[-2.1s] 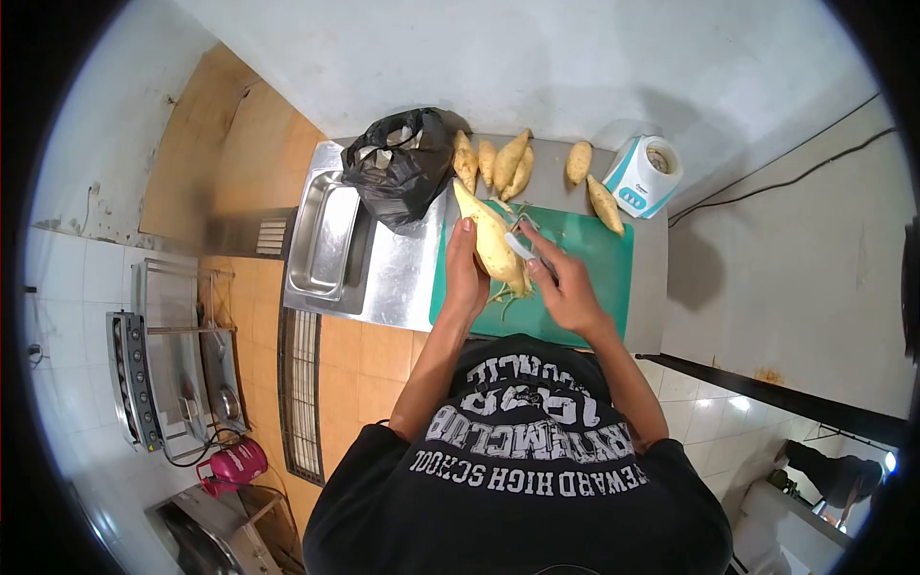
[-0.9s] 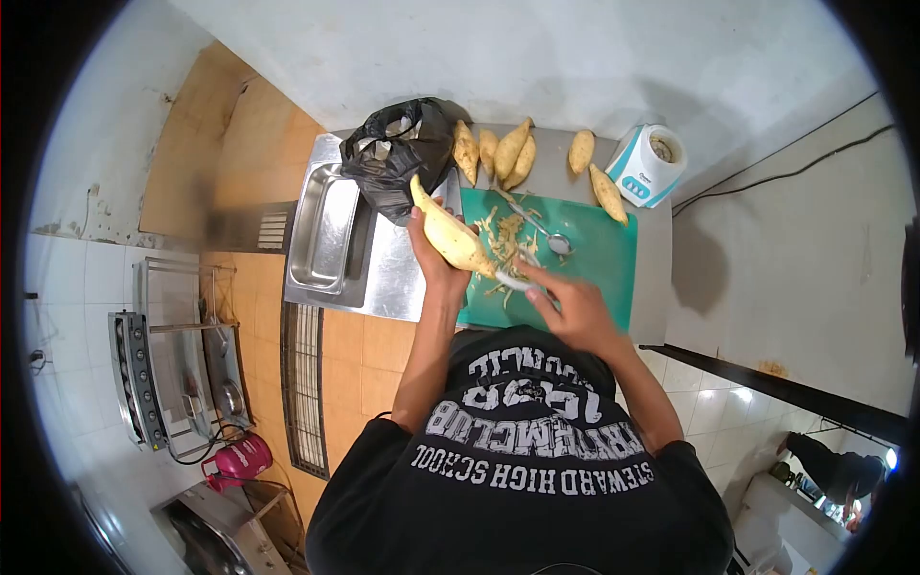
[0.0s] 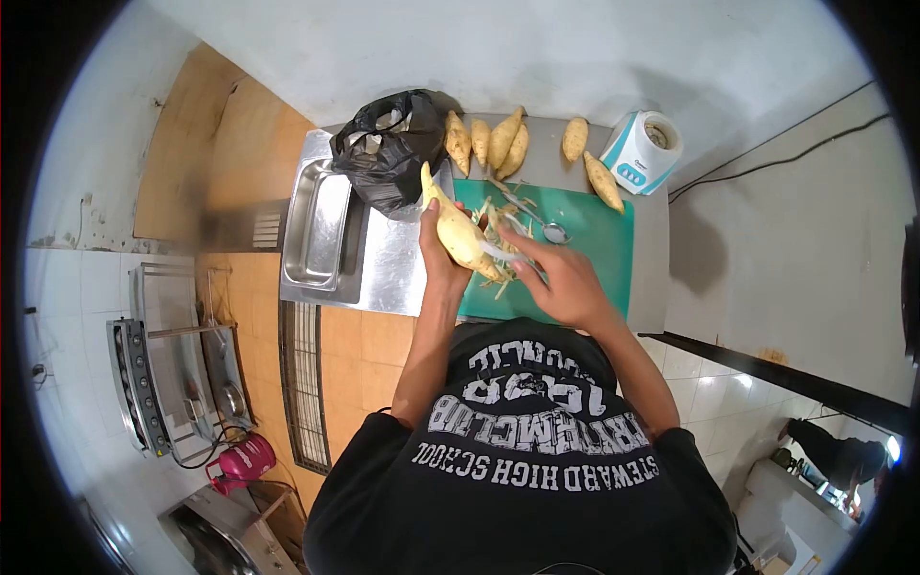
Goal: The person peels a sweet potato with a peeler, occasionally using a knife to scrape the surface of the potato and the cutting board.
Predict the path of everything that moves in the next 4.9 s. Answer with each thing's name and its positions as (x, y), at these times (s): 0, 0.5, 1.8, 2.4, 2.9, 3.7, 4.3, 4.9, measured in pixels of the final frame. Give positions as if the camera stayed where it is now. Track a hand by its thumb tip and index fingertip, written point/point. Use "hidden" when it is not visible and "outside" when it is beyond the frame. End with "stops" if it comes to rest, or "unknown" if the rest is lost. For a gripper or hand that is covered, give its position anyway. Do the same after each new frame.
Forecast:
large peeled yellow sweet potato: (457, 233) (438, 227) (460, 236) (458, 234) (464, 238) (447, 243) stops
white Y-shaped peeler: (507, 252) (521, 286) (521, 298) (517, 295) (499, 269) (511, 295) (518, 287) (516, 280)
left hand: (420, 199)/(451, 196) (402, 199)/(422, 188) (433, 196)/(450, 193) (416, 197)/(454, 196) (421, 202)/(455, 195) (408, 203)/(427, 207) (402, 197)/(428, 202) (399, 201)/(425, 205)
right hand: (519, 263)/(505, 228) (530, 293)/(514, 264) (531, 310)/(517, 281) (527, 303)/(514, 276) (509, 278)/(494, 244) (520, 302)/(506, 269) (528, 297)/(513, 266) (526, 289)/(514, 257)

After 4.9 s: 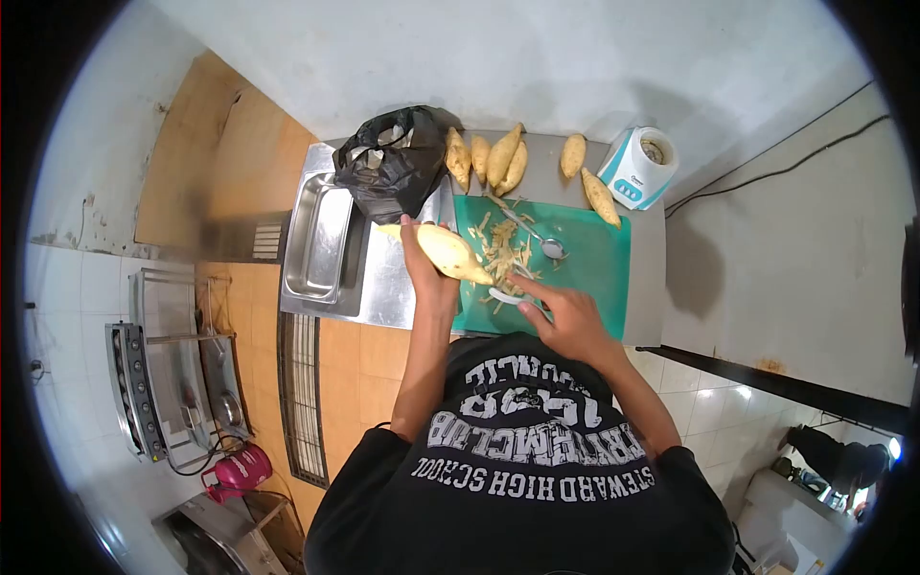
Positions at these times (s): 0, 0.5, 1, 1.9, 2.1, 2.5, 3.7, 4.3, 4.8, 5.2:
large peeled yellow sweet potato: (447, 252) (458, 255) (460, 253) (446, 266) (460, 268) (447, 268) (421, 274) (445, 260) (444, 246) (440, 255)
white Y-shaped peeler: (515, 295) (497, 258) (512, 264) (518, 302) (497, 292) (509, 324) (503, 317) (508, 276) (510, 260) (563, 262)
left hand: (401, 216)/(425, 221) (431, 218)/(440, 223) (432, 218)/(436, 221) (392, 229)/(422, 236) (410, 229)/(442, 237) (386, 234)/(417, 237) (360, 238)/(387, 250) (400, 213)/(415, 231) (402, 200)/(414, 217) (410, 212)/(416, 223)
right hand: (524, 304)/(512, 272) (510, 268)/(497, 236) (526, 274)/(511, 246) (525, 309)/(510, 286) (509, 303)/(495, 276) (520, 332)/(507, 303) (516, 323)/(498, 299) (519, 282)/(505, 256) (517, 270)/(505, 241) (566, 269)/(575, 246)

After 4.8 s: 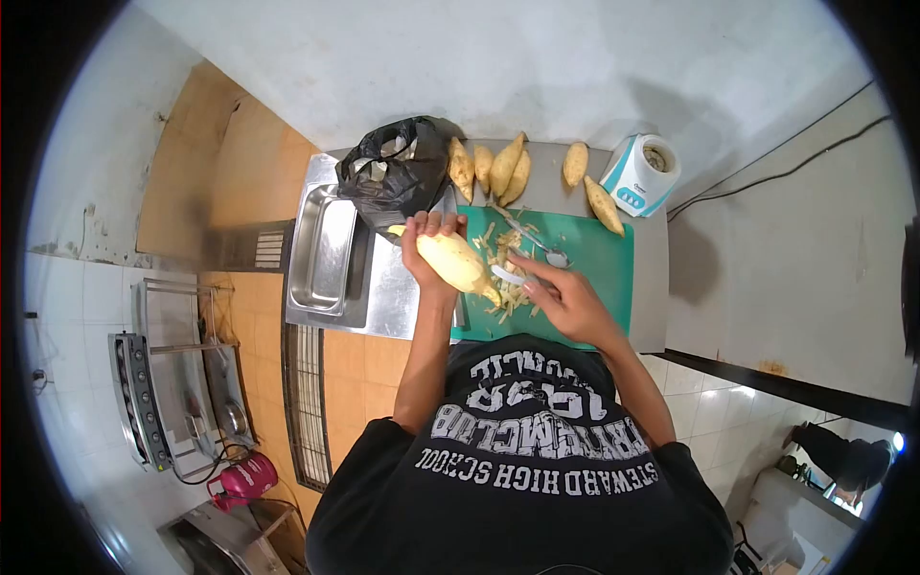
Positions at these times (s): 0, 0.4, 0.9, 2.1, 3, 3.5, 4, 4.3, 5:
large peeled yellow sweet potato: (451, 260) (446, 267) (462, 296) (443, 311) (455, 281) (470, 294) (478, 296) (486, 295) (480, 290)
white Y-shaped peeler: (517, 275) (569, 273) (578, 299) (588, 279) (585, 272) (596, 268) (580, 279) (555, 284) (503, 285)
left hand: (408, 215)/(421, 232) (415, 224)/(421, 235) (457, 249)/(456, 256) (446, 271)/(439, 261) (432, 241)/(454, 250) (469, 251)/(472, 254) (476, 254)/(480, 252) (491, 262)/(494, 244) (443, 240)/(470, 244)
right hand: (524, 284)/(512, 255) (571, 279)/(580, 256) (578, 296)/(568, 304) (502, 308)/(492, 271) (584, 288)/(599, 255) (604, 283)/(614, 252) (587, 272)/(569, 260) (570, 276)/(548, 252) (517, 300)/(503, 267)

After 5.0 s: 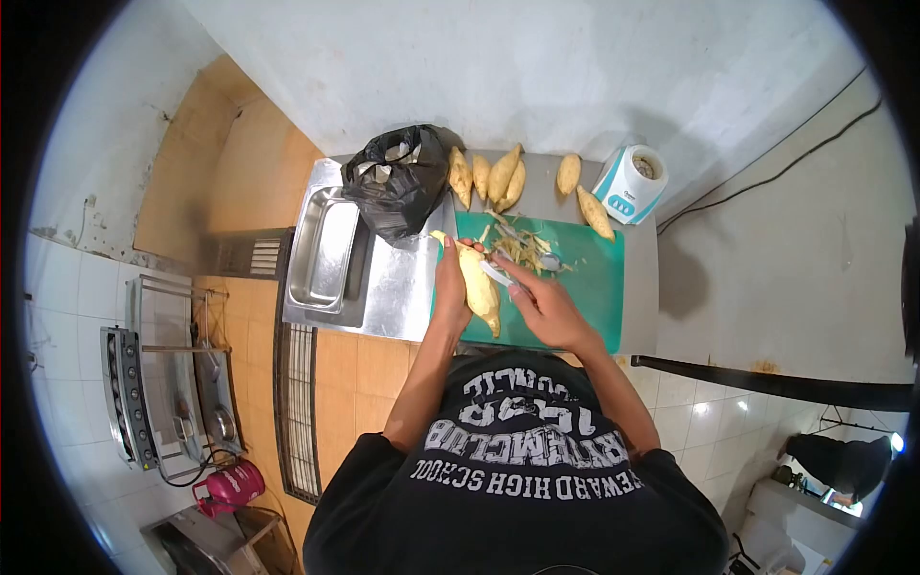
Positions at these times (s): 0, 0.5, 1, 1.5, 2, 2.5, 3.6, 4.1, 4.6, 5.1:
large peeled yellow sweet potato: (477, 285) (446, 269) (433, 264) (440, 269) (436, 261) (454, 271) (451, 260) (437, 257) stops
white Y-shaped peeler: (502, 273) (501, 298) (496, 307) (481, 300) (480, 283) (507, 263) (494, 280) (494, 295) (492, 285) (502, 293)
left hand: (444, 236)/(469, 241) (405, 232)/(433, 232) (383, 234)/(410, 230) (398, 237)/(423, 238) (393, 231)/(416, 231) (415, 248)/(435, 249) (429, 226)/(440, 226) (410, 225)/(422, 221) (401, 226)/(416, 216) (392, 227)/(411, 216)
right hand: (514, 290)/(501, 260) (510, 312)/(494, 283) (504, 322)/(486, 294) (496, 314)/(479, 285) (489, 292)/(473, 266) (521, 278)/(516, 256) (509, 291)/(495, 268) (508, 305)/(493, 282) (508, 298)/(489, 271) (515, 308)/(498, 281)

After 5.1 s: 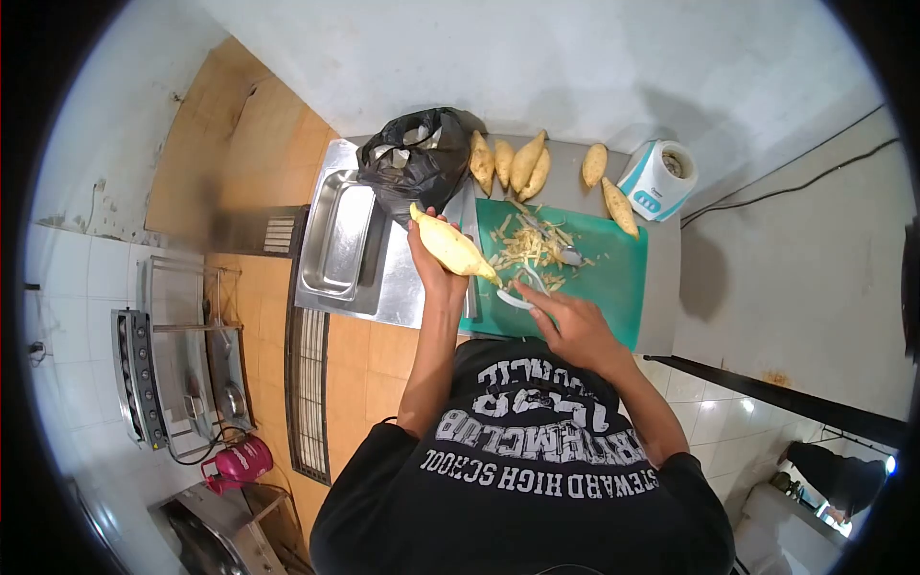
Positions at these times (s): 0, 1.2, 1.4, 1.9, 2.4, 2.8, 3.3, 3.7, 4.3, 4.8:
white Y-shaped peeler: (523, 295) (510, 259) (506, 282) (502, 282) (490, 267) (498, 256) (508, 258) (509, 275) (493, 258) (492, 263)
left hand: (410, 218)/(430, 206) (429, 208)/(445, 200) (420, 214)/(436, 204) (413, 213)/(431, 203) (432, 207)/(455, 201) (433, 206)/(452, 200) (432, 207)/(454, 201) (429, 208)/(447, 203) (420, 211)/(446, 204) (416, 214)/(447, 201)
right hand: (535, 309)/(520, 280) (524, 269)/(508, 237) (518, 295)/(505, 268) (519, 299)/(506, 272) (505, 283)/(491, 257) (513, 276)/(497, 243) (523, 272)/(507, 241) (523, 288)/(505, 259) (510, 271)/(493, 243) (509, 278)/(493, 252)

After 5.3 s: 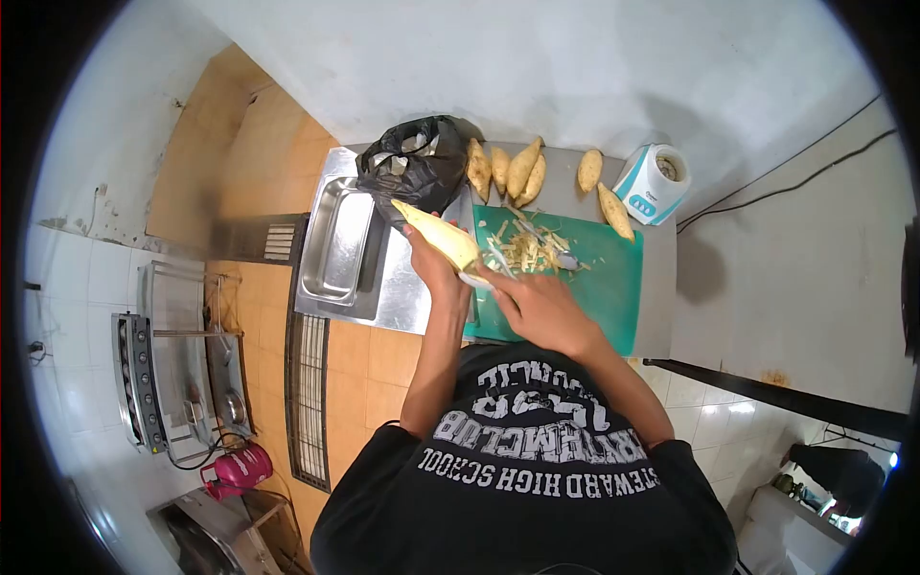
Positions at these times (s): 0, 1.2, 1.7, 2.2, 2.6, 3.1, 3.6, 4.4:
large peeled yellow sweet potato: (446, 239) (441, 245) (441, 240) (448, 243) (438, 240) (456, 247) (475, 252) (493, 264)
white Y-shaped peeler: (484, 275) (498, 272) (488, 265) (496, 257) (508, 277) (502, 277) (529, 266) (552, 260)
left hand: (405, 223)/(434, 208) (397, 234)/(426, 217) (401, 231)/(431, 214) (404, 231)/(433, 214) (391, 219)/(422, 212) (413, 219)/(447, 214) (436, 210)/(468, 212) (483, 212)/(512, 230)
right hand: (500, 289)/(484, 263) (511, 281)/(493, 255) (502, 282)/(486, 254) (508, 275)/(491, 249) (526, 290)/(507, 268) (515, 289)/(498, 252) (536, 267)/(518, 237) (567, 249)/(536, 232)

